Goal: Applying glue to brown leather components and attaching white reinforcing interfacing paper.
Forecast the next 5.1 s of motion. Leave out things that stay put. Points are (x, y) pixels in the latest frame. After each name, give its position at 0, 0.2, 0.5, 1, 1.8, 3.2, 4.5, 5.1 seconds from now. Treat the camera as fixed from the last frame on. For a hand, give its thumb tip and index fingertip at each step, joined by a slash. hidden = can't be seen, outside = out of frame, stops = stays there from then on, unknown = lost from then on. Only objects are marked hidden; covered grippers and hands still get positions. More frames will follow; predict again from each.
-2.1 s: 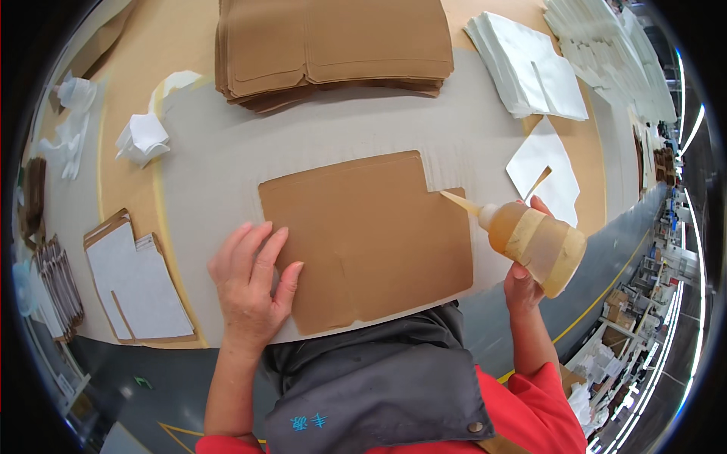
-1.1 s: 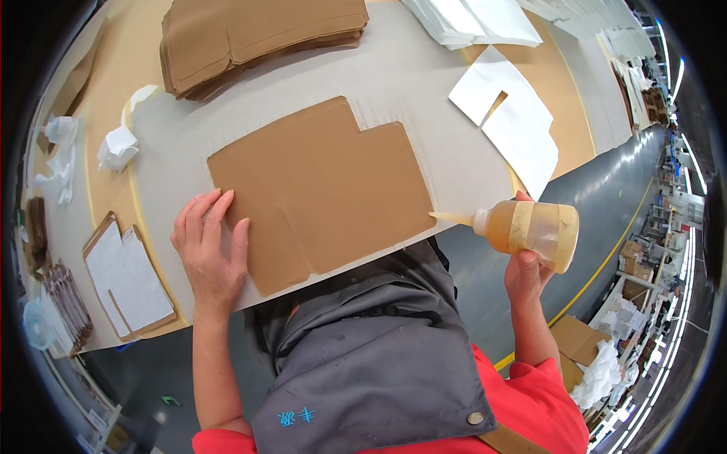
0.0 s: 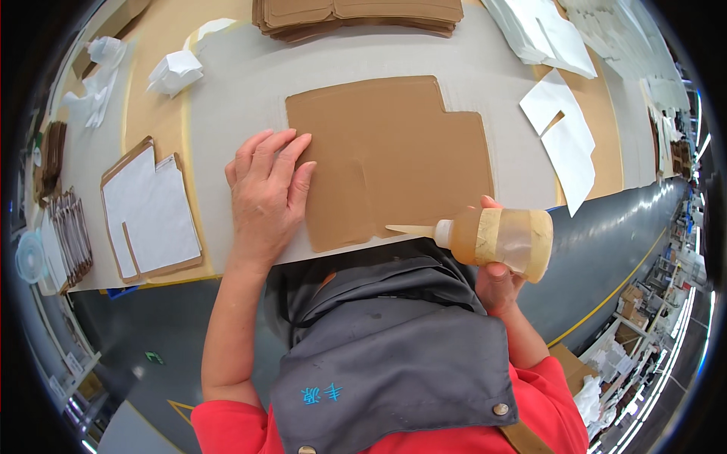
amber glue squeeze bottle: (495, 239) (522, 195) (465, 187) (478, 172) (492, 238) (477, 185) (385, 56) (401, 111)
left hand: (305, 165)/(303, 138) (303, 165)/(304, 140) (308, 171)/(313, 150) (308, 172)/(313, 150) (307, 168)/(311, 148) (298, 166)/(305, 143) (277, 160)/(284, 135) (275, 158)/(284, 133)
right hand: (498, 264)/(499, 195) (546, 219)/(518, 163) (445, 248)/(483, 143) (468, 222)/(493, 130) (475, 285)/(485, 192) (499, 210)/(494, 143) (431, 57)/(412, 52) (443, 110)/(426, 82)

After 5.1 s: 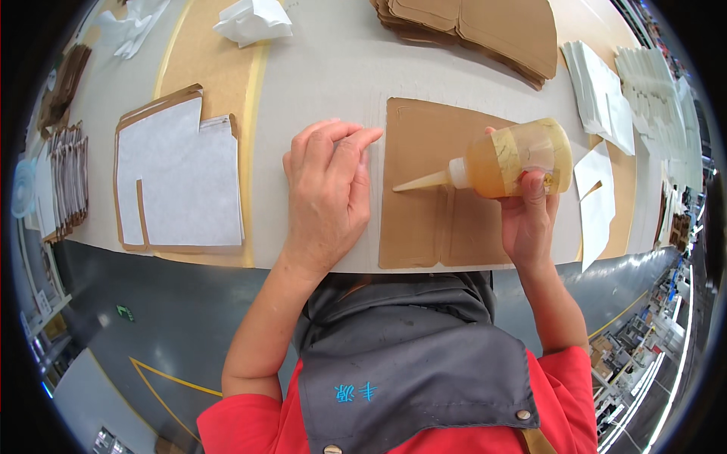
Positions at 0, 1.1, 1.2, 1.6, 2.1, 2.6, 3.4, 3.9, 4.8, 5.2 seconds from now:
amber glue squeeze bottle: (511, 161) (651, 216) (625, 197) (630, 211) stops
white slotted backing sheet: (596, 196) (596, 196) (596, 196) (596, 196) (594, 213) (602, 237) (586, 207) (533, 198) (459, 207) (460, 195)
left hand: (356, 156)/(375, 133) (329, 153)/(346, 128) (321, 154)/(338, 129) (478, 160)/(510, 154) (605, 187)/(614, 150) (590, 209)/(612, 209) (631, 182)/(622, 162) (477, 232)/(468, 178) (394, 197)/(381, 167) (400, 177)/(390, 150)
right hand: (539, 171)/(518, 130) (640, 199)/(639, 196) (619, 193)/(626, 199) (597, 159)/(603, 157) (608, 191)/(614, 189) (605, 250)/(612, 251) (579, 248)/(580, 221) (586, 257)/(581, 233) (528, 227)/(515, 222) (528, 210)/(514, 207)

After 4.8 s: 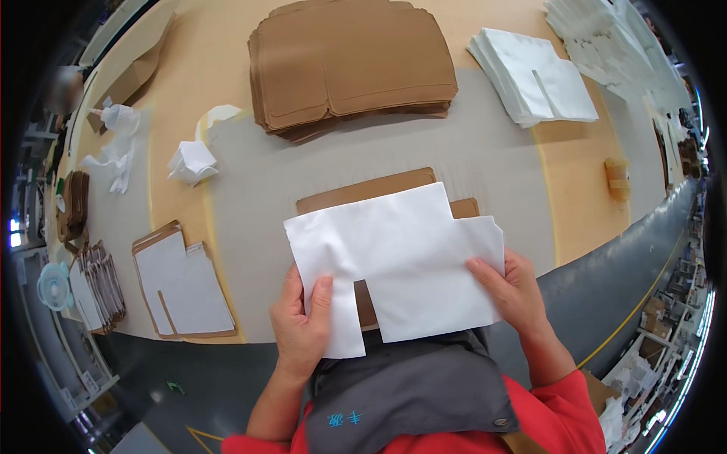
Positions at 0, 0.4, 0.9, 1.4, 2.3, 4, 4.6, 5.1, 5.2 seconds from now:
white slotted backing sheet: (395, 263) (396, 252) (396, 251) (397, 252) (403, 254) (401, 249) stops
left hand: (323, 277)/(314, 253) (327, 259)/(319, 236) (328, 256)/(320, 232) (332, 256)/(322, 232) (343, 267)/(331, 232) (338, 303)/(325, 260) (342, 299)/(330, 257) (362, 283)/(387, 257) (393, 259)/(420, 225)
right hand: (471, 260)/(464, 256) (470, 243)/(462, 241) (467, 241)/(460, 239) (468, 241)/(460, 239) (474, 240)/(466, 239) (470, 247)/(471, 230) (471, 246)/(472, 229) (468, 249)/(474, 225) (472, 246)/(479, 221)

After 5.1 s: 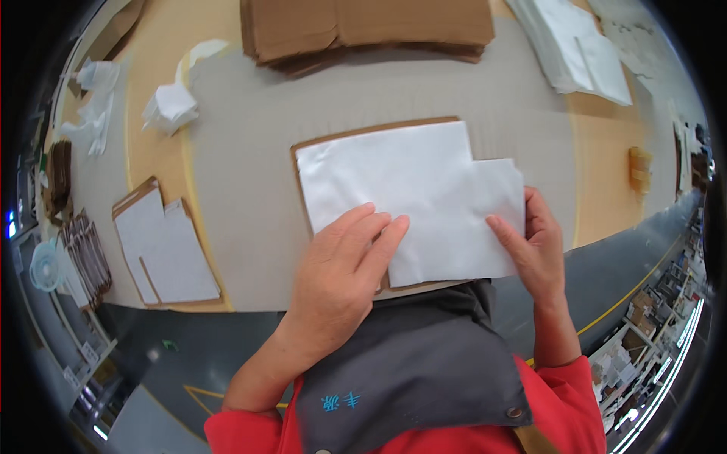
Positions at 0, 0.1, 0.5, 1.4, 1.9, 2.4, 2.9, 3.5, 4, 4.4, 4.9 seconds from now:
left hand: (367, 247)/(400, 219) (406, 220)/(442, 184) (419, 197)/(456, 160) (444, 239)/(489, 218) (440, 251)/(484, 229) (372, 194)/(356, 136) (376, 289)/(376, 233) (369, 181)/(353, 129) (343, 215)/(295, 158) (289, 207)/(260, 164) (297, 209)/(272, 166)
right hand: (490, 217)/(498, 190) (495, 214)/(504, 186) (499, 220)/(514, 186) (532, 227)/(548, 202) (495, 297)/(504, 217) (400, 215)/(410, 132) (409, 315)/(407, 231) (382, 191)/(396, 115) (443, 206)/(475, 125) (352, 148)/(351, 142) (359, 146)/(356, 142)

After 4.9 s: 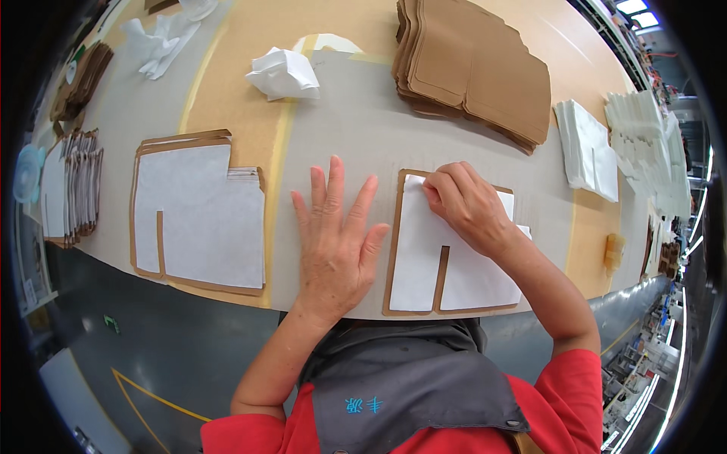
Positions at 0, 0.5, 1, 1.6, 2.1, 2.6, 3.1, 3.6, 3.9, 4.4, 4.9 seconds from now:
white slotted backing sheet: (459, 246) (460, 246) (457, 246) (452, 257) (460, 258) (460, 363) (588, 316) (582, 253) stops
left hand: (378, 224)/(369, 179) (402, 227)/(390, 181) (415, 210)/(410, 200) (386, 206)/(419, 187) (410, 199)/(446, 195) (399, 194)/(437, 196) (407, 261)/(449, 264) (419, 262)/(451, 242) (428, 226)/(427, 174) (471, 296)/(491, 242) (469, 345)/(498, 293)
right hand: (435, 190)/(437, 186) (439, 194)/(439, 188) (439, 207)/(444, 172) (460, 249)/(464, 243) (474, 223)/(476, 215) (489, 402)/(476, 402) (634, 286)/(633, 281) (511, 249)/(533, 197) (440, 248)/(463, 180) (482, 195)/(488, 173) (477, 195)/(489, 175)

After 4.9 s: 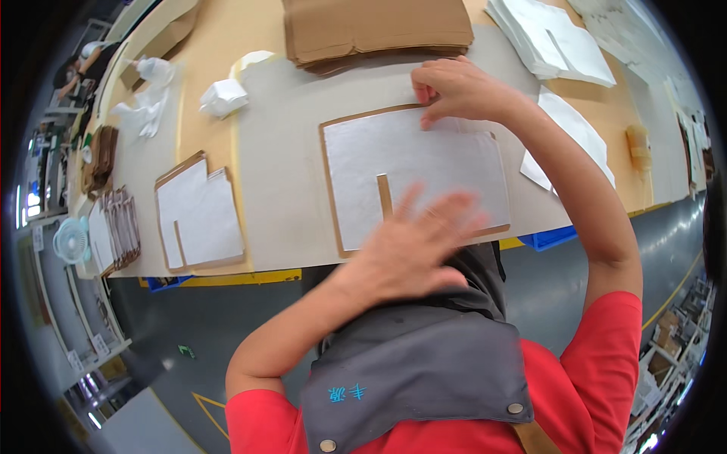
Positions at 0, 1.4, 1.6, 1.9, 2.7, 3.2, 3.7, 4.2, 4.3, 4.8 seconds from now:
amber glue squeeze bottle: (638, 148) (638, 148) (638, 148) (638, 148) (638, 148) (638, 148) (640, 153) (640, 156) (661, 166) (608, 143)
brown leather panel: (377, 23) (377, 23) (377, 2) (378, 4) (337, 27) (411, 174) stops
left hand: (463, 286)/(479, 217) (140, 283)/(129, 290) (79, 385)/(77, 388) (203, 172)/(215, 159) (284, 86)/(299, 48) (347, 171)/(341, 153) (441, 187)/(450, 137) (485, 195)/(494, 151) (480, 197)/(486, 142) (421, 246)/(422, 182)
right hand: (423, 122)/(428, 98) (317, 54)/(319, 47) (344, 44)/(342, 39) (356, 38)/(352, 37) (468, 41)/(448, 26) (487, 152)/(501, 150) (593, 116)/(622, 101) (634, 138)/(641, 137) (661, 144)/(658, 143) (650, 172)/(615, 115)

